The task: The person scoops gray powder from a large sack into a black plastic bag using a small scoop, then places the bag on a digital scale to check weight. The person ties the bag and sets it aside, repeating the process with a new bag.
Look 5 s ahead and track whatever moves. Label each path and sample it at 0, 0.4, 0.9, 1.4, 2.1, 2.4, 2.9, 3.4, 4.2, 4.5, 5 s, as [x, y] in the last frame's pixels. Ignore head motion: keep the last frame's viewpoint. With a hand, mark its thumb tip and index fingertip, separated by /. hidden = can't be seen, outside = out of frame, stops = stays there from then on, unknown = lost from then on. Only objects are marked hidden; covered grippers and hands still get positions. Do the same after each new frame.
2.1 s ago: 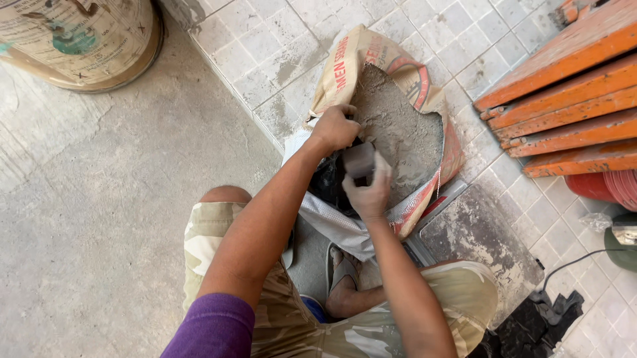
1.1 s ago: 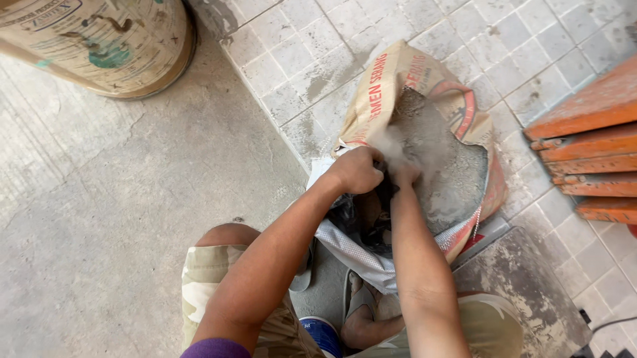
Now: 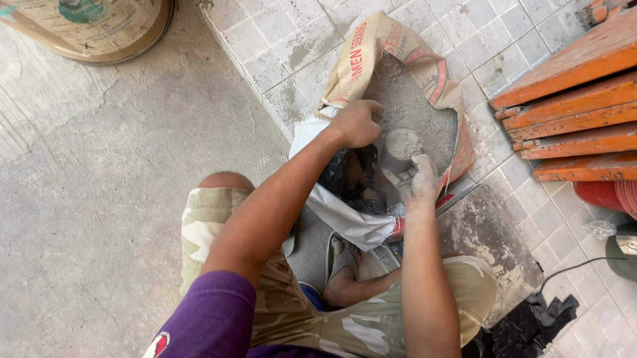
small gray cup scoop: [401, 149] [356, 168] [361, 154] [378, 155] [401, 137] [409, 130] [380, 115] [379, 111] [388, 153] [354, 152] [345, 160]
black plastic bag: [348, 176] [339, 175] [343, 168] [350, 171] [357, 174] [355, 171] [355, 170] [356, 164] [346, 170] [336, 169] [334, 167]
left hand: [375, 125]/[384, 109] [375, 131]/[388, 115] [370, 133]/[385, 115] [373, 134]/[391, 113] [382, 132]/[392, 103] [378, 130]/[391, 104] [375, 127]/[388, 103] [368, 128]/[379, 103] [369, 125]/[382, 103] [363, 126]/[379, 107] [350, 127]/[369, 111]
right hand: [412, 155]/[419, 157] [357, 156]/[366, 155] [348, 158]/[351, 148] [367, 168]/[368, 154] [417, 133]/[436, 140] [398, 127]/[429, 133] [379, 110]/[388, 110] [379, 104]/[387, 106] [398, 151]/[405, 151] [343, 150]/[369, 141] [338, 173]/[336, 163]

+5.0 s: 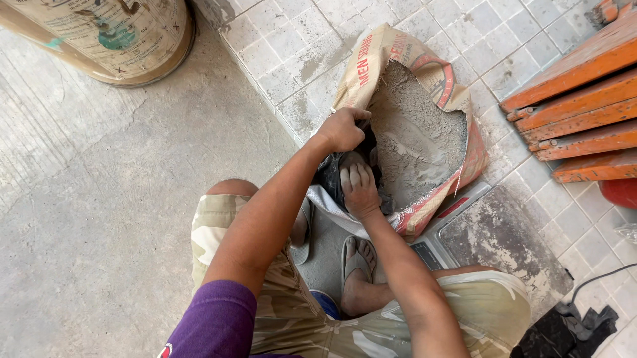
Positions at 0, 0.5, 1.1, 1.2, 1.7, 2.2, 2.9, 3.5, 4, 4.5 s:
small gray cup scoop: [351, 164] [403, 150] [387, 150] [386, 147] [383, 135] [380, 122] [373, 167] [355, 164] [402, 149] hidden
black plastic bag: [340, 171] [349, 174] [352, 176] [352, 176] [349, 174] [355, 174] [350, 181] [338, 172] [349, 174] [359, 173]
left hand: [354, 132]/[373, 116] [357, 130]/[374, 119] [362, 138]/[372, 126] [361, 139]/[372, 126] [361, 136]/[373, 123] [363, 132]/[376, 118] [378, 134]/[391, 117] [355, 128]/[365, 113] [361, 131]/[371, 119] [375, 131]/[388, 118]
right hand: [345, 177]/[343, 167] [405, 148]/[423, 151] [378, 148]/[404, 160] [375, 145]/[400, 155] [366, 121]/[377, 129] [387, 120]/[391, 123] [383, 161]/[386, 160] [358, 180]/[350, 162] [407, 148]/[425, 150] [386, 134]/[402, 145]

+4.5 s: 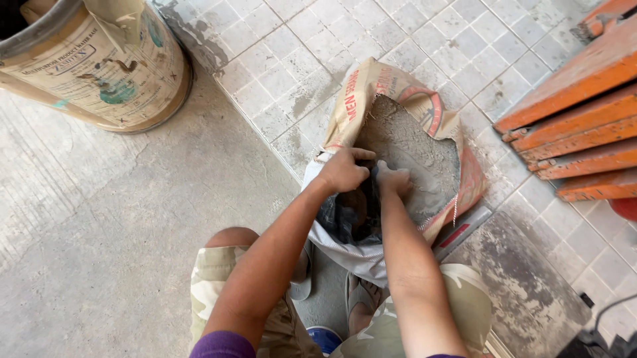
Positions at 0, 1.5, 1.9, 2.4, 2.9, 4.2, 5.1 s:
small gray cup scoop: hidden [389, 171] [353, 198] [362, 209] [388, 187] hidden [393, 167]
black plastic bag: [351, 210] [347, 210] [336, 217] [340, 210] [347, 215] [338, 206] [347, 212]
left hand: [364, 168]/[377, 154] [359, 161]/[368, 145] [356, 171]/[366, 156] [356, 167]/[367, 155] [356, 162]/[367, 153] [345, 167]/[356, 154] [361, 161]/[370, 146]
right hand: [381, 163]/[398, 172] [403, 174]/[406, 172] [348, 195]/[363, 191] [357, 225]/[350, 213] [381, 199]/[409, 180] [361, 136]/[376, 147] [402, 163]/[409, 169]

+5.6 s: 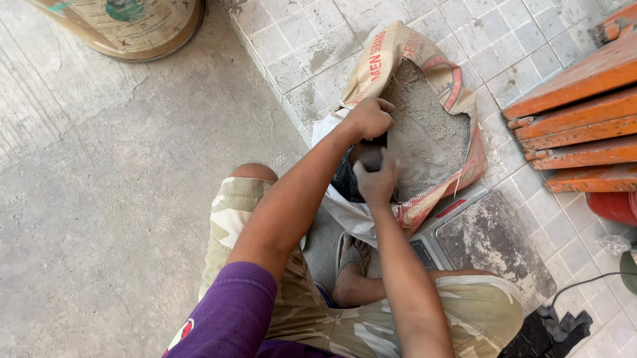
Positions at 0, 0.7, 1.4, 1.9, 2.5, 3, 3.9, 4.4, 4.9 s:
small gray cup scoop: [369, 158] [416, 146] [403, 118] [409, 121] [419, 126] [368, 157] [399, 141] [407, 144] [386, 112]
black plastic bag: [351, 173] [362, 171] [361, 164] [361, 159] [357, 166] [351, 172] [356, 168] [360, 168] [351, 164]
left hand: [385, 123]/[393, 110] [387, 123]/[396, 111] [387, 121]/[397, 111] [382, 118]/[393, 108] [384, 122]/[394, 109] [383, 135]/[391, 118] [381, 129]/[389, 113] [374, 135]/[384, 127] [370, 129]/[379, 123]
right hand: [359, 160]/[386, 146] [405, 150]/[442, 140] [396, 112]/[415, 130] [388, 92]/[393, 96] [426, 125]/[432, 129] [364, 153]/[385, 153] [386, 152]/[412, 145] [397, 138]/[413, 147] [371, 101]/[383, 107]

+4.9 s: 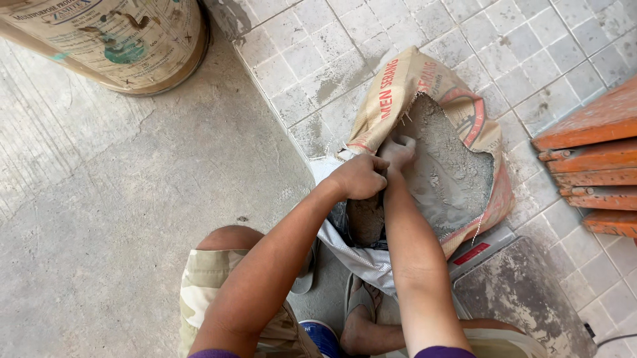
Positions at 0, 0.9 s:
small gray cup scoop: [400, 142] [398, 194]
left hand: [380, 182]/[391, 172] [409, 169]/[414, 149]
right hand: [384, 132]/[397, 137] [392, 193]/[418, 187]

